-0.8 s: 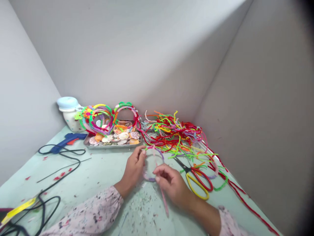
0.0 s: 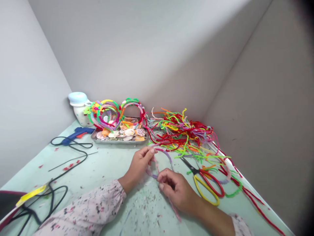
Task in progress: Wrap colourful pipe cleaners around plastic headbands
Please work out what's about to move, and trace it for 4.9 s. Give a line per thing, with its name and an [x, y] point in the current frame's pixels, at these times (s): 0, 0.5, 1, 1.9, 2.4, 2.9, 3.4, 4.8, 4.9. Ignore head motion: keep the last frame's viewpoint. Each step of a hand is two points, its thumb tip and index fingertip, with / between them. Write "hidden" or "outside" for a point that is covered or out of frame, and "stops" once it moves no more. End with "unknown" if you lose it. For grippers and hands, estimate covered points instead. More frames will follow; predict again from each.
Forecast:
light pink pipe cleaner: [164, 188] [166, 181] [170, 180] [178, 191] [182, 197] [184, 202] stops
left hand: [155, 150]/[157, 154] [152, 148]/[151, 154] [151, 147]/[151, 154] [160, 159]/[159, 164] [164, 164]/[164, 169] [163, 164]/[161, 171] [164, 163]/[164, 167] stops
right hand: [162, 185]/[159, 184] [163, 179]/[161, 179] [167, 170]/[163, 167] [164, 168]/[164, 174] [165, 166]/[164, 173] [165, 169]/[166, 175] [168, 164]/[167, 171] [166, 168]/[166, 175] [166, 168]/[166, 175]

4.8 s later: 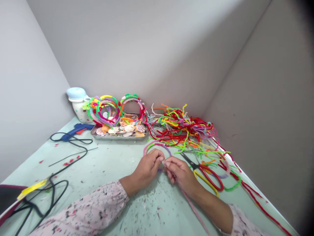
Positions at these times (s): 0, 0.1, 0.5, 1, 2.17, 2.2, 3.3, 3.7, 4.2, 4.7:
light pink pipe cleaner: [185, 196] [186, 196] [186, 196] [185, 194] [186, 199] [186, 199] [186, 197] [189, 205] [198, 214] [186, 194]

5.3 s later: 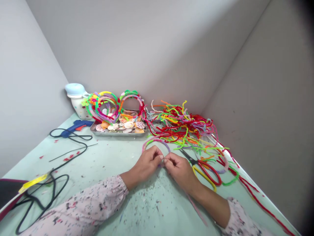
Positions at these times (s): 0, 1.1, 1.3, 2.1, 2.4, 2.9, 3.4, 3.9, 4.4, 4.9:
light pink pipe cleaner: [187, 195] [189, 198] [163, 162] [184, 188] [188, 197] [183, 191] [180, 185] [182, 193] [180, 186] [161, 180]
left hand: [163, 156]/[161, 160] [163, 156]/[161, 161] [162, 156]/[161, 161] [165, 154]/[163, 159] [164, 154]/[162, 159] [164, 152]/[165, 153] [164, 151]/[161, 156] [163, 151]/[159, 157] [163, 149]/[161, 153] [171, 159]/[169, 160]
right hand: [166, 161]/[166, 167] [167, 163]/[168, 170] [166, 165]/[167, 171] [168, 160]/[166, 166] [167, 163]/[168, 170] [166, 160]/[164, 167] [165, 159]/[164, 165] [165, 165]/[166, 171] [165, 159]/[163, 164] [172, 151]/[171, 155]

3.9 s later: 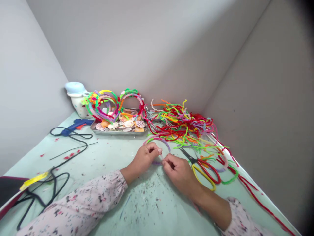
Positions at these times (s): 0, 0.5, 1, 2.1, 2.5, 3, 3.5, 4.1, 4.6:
light pink pipe cleaner: [182, 190] [179, 183] [160, 178] [158, 177] [159, 179] [159, 181] [156, 177] stops
left hand: [162, 149]/[159, 155] [162, 147]/[161, 151] [171, 157]/[168, 158] [174, 162]/[170, 164] [173, 161]/[168, 163] [173, 163]/[170, 165] stops
right hand: [164, 163]/[165, 169] [165, 157]/[163, 162] [171, 149]/[170, 153] [173, 149]/[172, 153] [174, 147]/[173, 154] [170, 149]/[174, 162] [176, 149]/[172, 160] [169, 152]/[174, 166] [170, 151]/[174, 163]

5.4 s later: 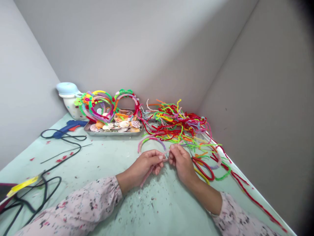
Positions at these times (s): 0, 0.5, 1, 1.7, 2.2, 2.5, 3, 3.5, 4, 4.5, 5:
light pink pipe cleaner: [157, 163] [161, 160] [163, 158] [166, 155] [168, 153] [168, 153] [170, 151] [170, 152] [170, 150] [172, 149] [173, 147]
right hand: [172, 145]/[171, 155] [172, 145]/[170, 152] [171, 144]/[169, 151] [171, 145]/[171, 152] [173, 144]/[173, 151] [172, 144]/[172, 151] [176, 142]/[175, 148] [176, 141]/[176, 147] [172, 144]/[173, 152] [178, 141]/[176, 148] [177, 140]/[175, 147]

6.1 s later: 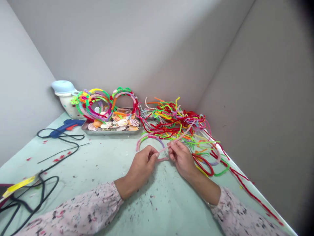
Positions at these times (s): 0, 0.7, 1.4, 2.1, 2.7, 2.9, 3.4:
left hand: [158, 154]/[158, 157] [164, 157]/[162, 160] [158, 153]/[156, 156] [164, 155]/[159, 163] [165, 154]/[160, 158] [166, 157]/[160, 158] [163, 153]/[159, 155]

